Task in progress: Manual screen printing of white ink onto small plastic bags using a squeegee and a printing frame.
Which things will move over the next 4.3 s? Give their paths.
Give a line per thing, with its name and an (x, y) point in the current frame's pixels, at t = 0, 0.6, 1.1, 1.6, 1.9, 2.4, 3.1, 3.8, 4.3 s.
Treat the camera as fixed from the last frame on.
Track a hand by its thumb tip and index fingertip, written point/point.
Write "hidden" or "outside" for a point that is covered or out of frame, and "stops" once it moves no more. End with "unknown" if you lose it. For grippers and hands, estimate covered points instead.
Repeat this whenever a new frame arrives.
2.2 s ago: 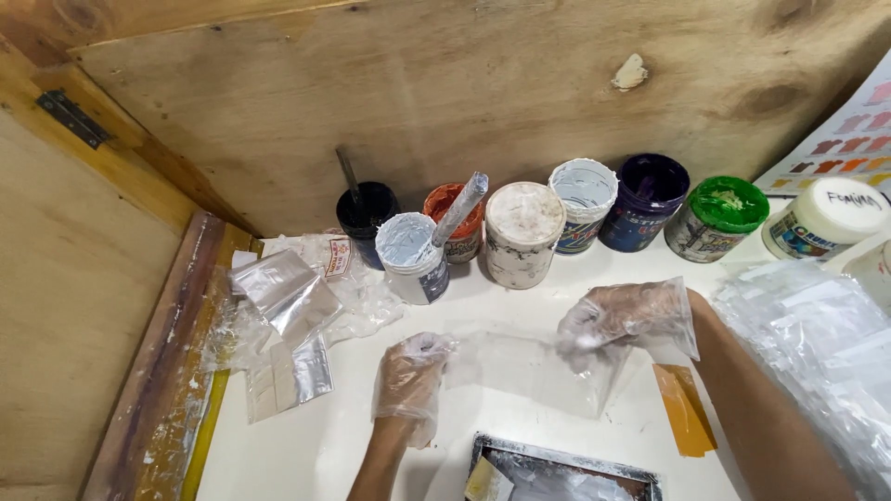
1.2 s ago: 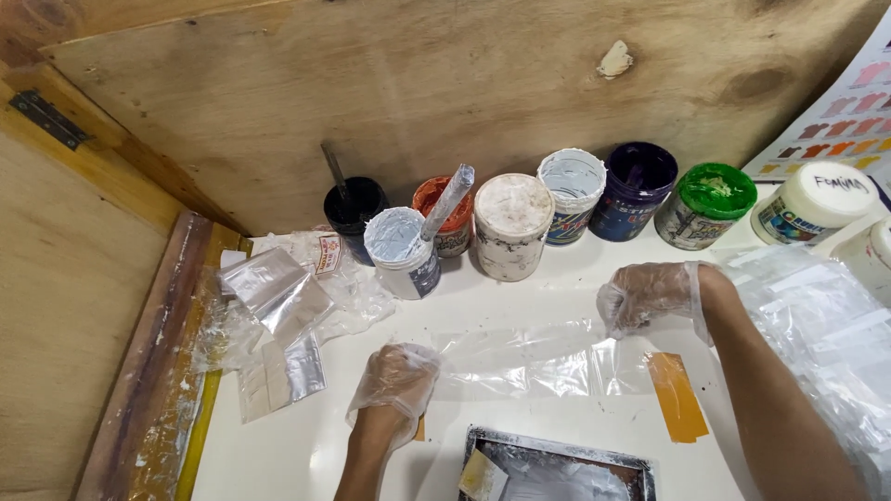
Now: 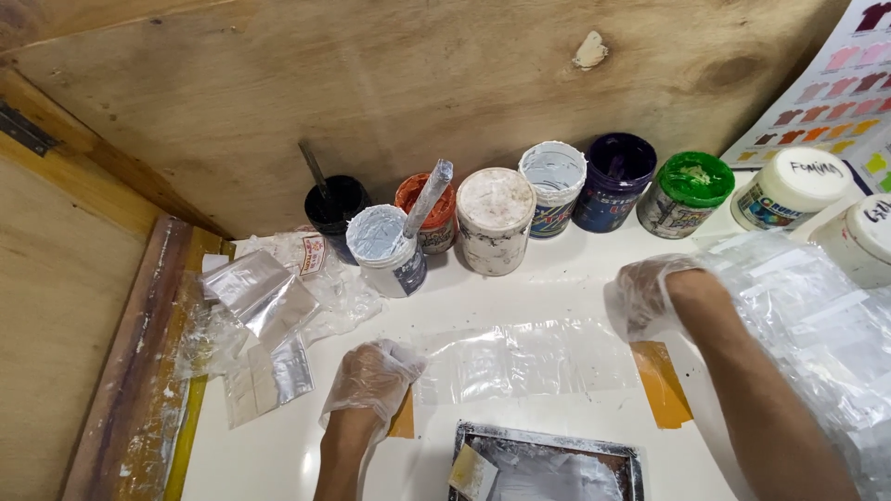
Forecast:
clear plastic bag strip: (521, 362) (527, 369) (527, 369) (527, 369) (512, 352) (515, 326) (517, 357) (533, 354) (542, 368)
left hand: (422, 361)/(408, 364) (472, 357)/(455, 325) (586, 340)/(539, 281) (536, 322)/(504, 308) (491, 311)/(469, 317) (498, 349)/(464, 282) (468, 362)/(461, 309) (438, 329)/(446, 318) (445, 340)/(427, 347)
right hand: (619, 326)/(627, 292) (549, 236)/(533, 215) (691, 128)/(616, 119) (574, 159)/(541, 156) (473, 284)/(468, 286) (554, 276)/(555, 280) (577, 300)/(572, 288) (594, 313)/(590, 297) (592, 319)/(592, 303)

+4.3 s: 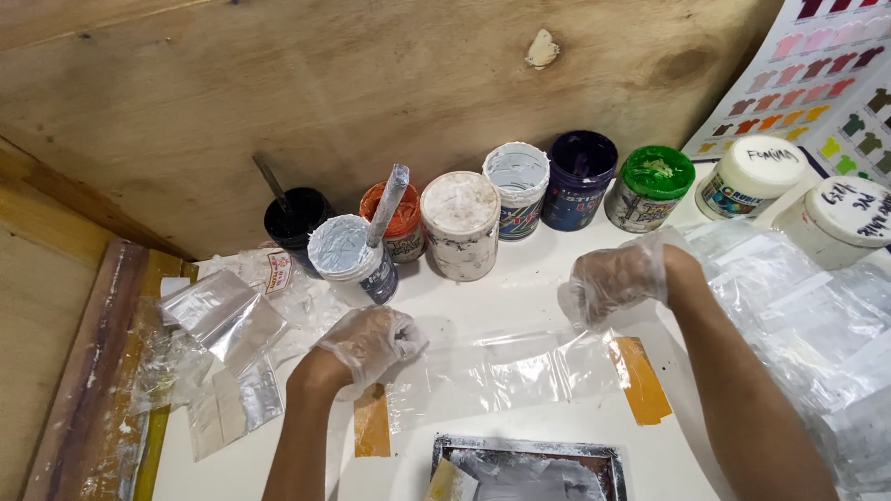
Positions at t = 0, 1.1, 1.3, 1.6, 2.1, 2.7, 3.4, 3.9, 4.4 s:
clear plastic bag strip: (504, 376) (497, 370) (480, 368) (480, 368) (496, 379) (502, 370) (495, 371) stops
small screen printing frame: (529, 472) (529, 472) (529, 472) (529, 472) (529, 472) (529, 472) (526, 495) (511, 392) (509, 346)
small squeegee: (452, 483) (452, 483) (452, 483) (452, 483) (452, 483) (452, 483) (452, 483) (468, 310) (503, 252)
left hand: (417, 351)/(399, 360) (413, 347)/(410, 330) (411, 345)/(401, 345) (386, 362)/(390, 348) (397, 365)/(386, 371) (395, 362)/(390, 363) (375, 365)/(388, 329) (394, 353)/(384, 287) (402, 362)/(439, 294)
right hand: (566, 318)/(565, 302) (540, 340)/(545, 314) (484, 430)/(494, 428) (497, 449)/(514, 443) (572, 325)/(567, 307) (581, 319)/(580, 281) (484, 439)/(514, 437) (523, 322)/(544, 329) (551, 279)/(568, 285)

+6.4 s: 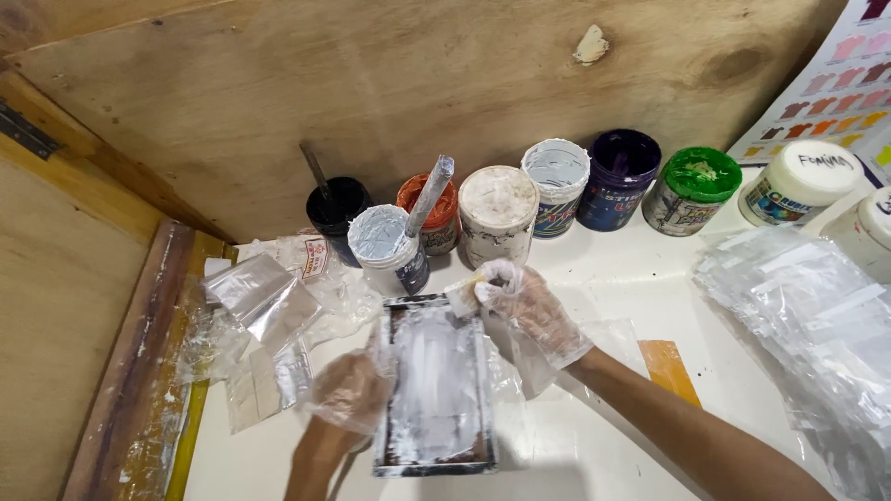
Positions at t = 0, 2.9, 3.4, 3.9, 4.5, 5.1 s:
small screen printing frame: (434, 384) (436, 380) (442, 379) (435, 383) (434, 382) (327, 382)
small squeegee: (468, 295) (426, 413) (419, 347) (430, 443) (492, 313) (501, 307)
left hand: (384, 390)/(395, 366) (390, 368)/(378, 340) (359, 356)/(362, 338) (382, 369)/(377, 364) (377, 371)/(380, 348) (284, 349)/(242, 344)
right hand: (476, 282)/(476, 281) (427, 398)/(438, 404) (437, 344)/(436, 336) (432, 436)/(436, 429) (497, 300)/(499, 308) (503, 294)/(515, 315)

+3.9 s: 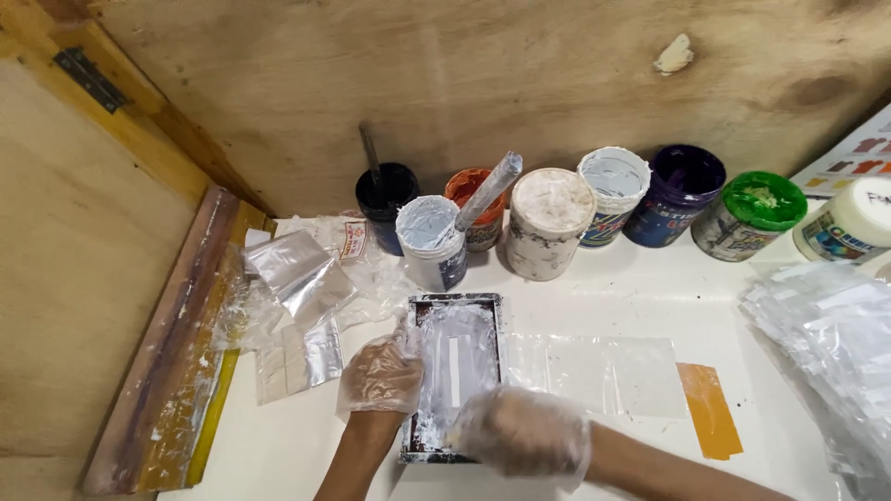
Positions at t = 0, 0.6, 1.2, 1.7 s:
small screen printing frame: (454, 376) (458, 374) (353, 363) (453, 383)
small squeegee: (457, 436) (529, 313) (543, 307) (570, 282)
left hand: (410, 356)/(403, 351) (406, 358)/(411, 335) (318, 325)/(276, 316) (370, 346)/(400, 312)
right hand: (466, 429)/(468, 423) (536, 301)/(538, 309) (548, 296)/(558, 318) (588, 269)/(585, 282)

